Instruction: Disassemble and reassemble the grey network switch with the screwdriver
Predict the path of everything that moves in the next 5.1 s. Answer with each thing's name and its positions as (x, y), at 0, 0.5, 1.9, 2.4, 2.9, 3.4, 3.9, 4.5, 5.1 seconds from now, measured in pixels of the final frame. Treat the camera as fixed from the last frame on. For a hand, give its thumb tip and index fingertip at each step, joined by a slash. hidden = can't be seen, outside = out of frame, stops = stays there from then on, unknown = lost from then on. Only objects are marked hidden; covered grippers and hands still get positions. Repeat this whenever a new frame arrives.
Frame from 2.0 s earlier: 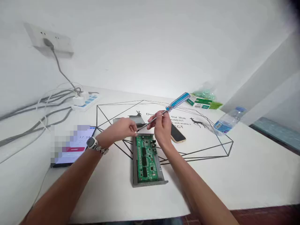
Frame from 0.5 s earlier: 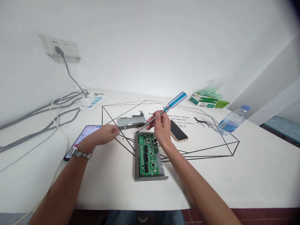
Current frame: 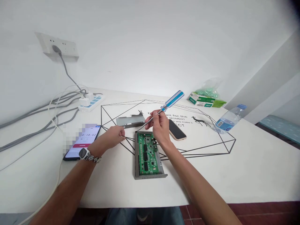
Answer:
blue-handled screwdriver: (163, 109) (161, 109) (176, 105) (181, 102) (185, 101) (166, 106) (157, 110) (153, 109) (153, 110)
grey network switch base with green circuit board: (149, 154) (149, 154) (152, 158) (147, 159) (146, 161) (155, 157) stops
left hand: (125, 137)/(124, 137) (125, 138)/(121, 136) (144, 165)/(143, 153) (157, 146)/(156, 145) (169, 149)/(164, 146) (146, 133)/(146, 132) (145, 132)/(145, 133) (147, 129)/(151, 131) (148, 129)/(151, 129)
right hand: (155, 111)/(152, 115) (153, 111)/(150, 116) (166, 105)/(162, 109) (172, 103)/(166, 108) (177, 103)/(171, 107) (159, 109)/(155, 111) (151, 114)/(148, 115) (148, 115)/(143, 115) (149, 109)/(157, 115)

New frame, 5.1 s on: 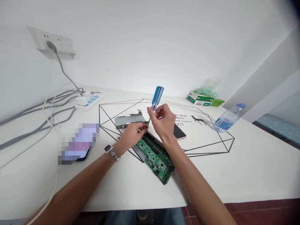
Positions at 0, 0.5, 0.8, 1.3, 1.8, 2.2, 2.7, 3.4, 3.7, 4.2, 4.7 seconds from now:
right hand: (150, 108)/(157, 114) (149, 107)/(154, 112) (150, 109)/(154, 113) (150, 109)/(158, 112) (150, 107)/(156, 115) (151, 109)/(153, 113) (151, 106)/(157, 114) (147, 107)/(158, 115) (151, 108)/(157, 114) (147, 108)/(157, 113) (149, 109)/(151, 107)

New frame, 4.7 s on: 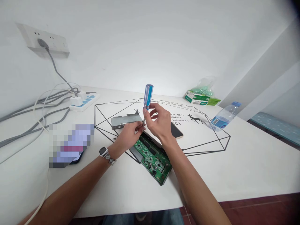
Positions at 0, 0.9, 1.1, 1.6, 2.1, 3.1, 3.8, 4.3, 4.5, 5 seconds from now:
right hand: (144, 109)/(146, 107) (145, 114)/(146, 116) (146, 115)/(146, 115) (146, 117)/(145, 117) (144, 117)/(144, 118) (142, 118)/(147, 118) (142, 118)/(146, 118) (142, 117)/(142, 119) stops

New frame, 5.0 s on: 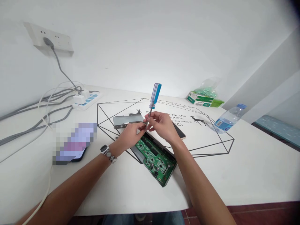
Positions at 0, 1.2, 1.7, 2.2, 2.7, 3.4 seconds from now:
blue-handled screwdriver: (152, 106) (171, 102) (171, 103) (169, 105) (167, 105) (154, 107)
small metal screw: hidden (142, 127) (139, 126) (119, 136) hidden hidden
left hand: (146, 129)/(148, 132) (144, 129)/(141, 132) (140, 127)/(139, 129) (116, 136)/(119, 137) (119, 137)/(121, 136) (133, 136)/(135, 140)
right hand: (147, 118)/(146, 119) (160, 105)/(159, 110) (159, 105)/(158, 110) (157, 107)/(156, 111) (155, 107)/(155, 112) (146, 114)/(146, 121)

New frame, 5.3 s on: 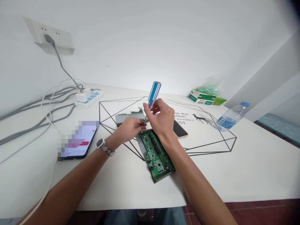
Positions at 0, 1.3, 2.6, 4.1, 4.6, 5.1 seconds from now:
left hand: (147, 126)/(147, 130) (146, 127)/(146, 128) (145, 126)/(144, 127) (146, 125)/(142, 127) stops
right hand: (145, 104)/(153, 111) (145, 106)/(148, 111) (144, 104)/(145, 105) (142, 114)/(143, 112) (143, 114)/(140, 114) (143, 114)/(141, 115)

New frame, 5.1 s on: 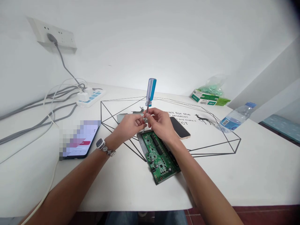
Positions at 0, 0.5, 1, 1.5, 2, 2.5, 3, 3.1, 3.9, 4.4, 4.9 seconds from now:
blue-handled screwdriver: (148, 104) (149, 104) (150, 104) (149, 104) (149, 104) (150, 104) (148, 104) (148, 104) (170, 101) (173, 101) (175, 102)
small metal screw: hidden hidden hidden hidden hidden hidden hidden hidden (141, 130) (142, 126) (127, 134)
left hand: (148, 125)/(143, 128) (148, 125)/(143, 128) (148, 125)/(143, 128) (147, 125)/(143, 128) (147, 126)/(143, 128) (147, 125)/(143, 128) (148, 125)/(142, 128) (148, 125)/(142, 128) (142, 133)/(141, 133) (144, 128)/(142, 128) (122, 135)/(126, 136)
right hand: (145, 114)/(144, 115) (146, 114)/(144, 115) (145, 114)/(144, 115) (146, 114)/(146, 115) (145, 114)/(145, 115) (145, 114)/(147, 116) (145, 115)/(147, 115) (146, 115)/(146, 116) (162, 104)/(162, 107) (163, 104)/(164, 107) (165, 104)/(166, 107)

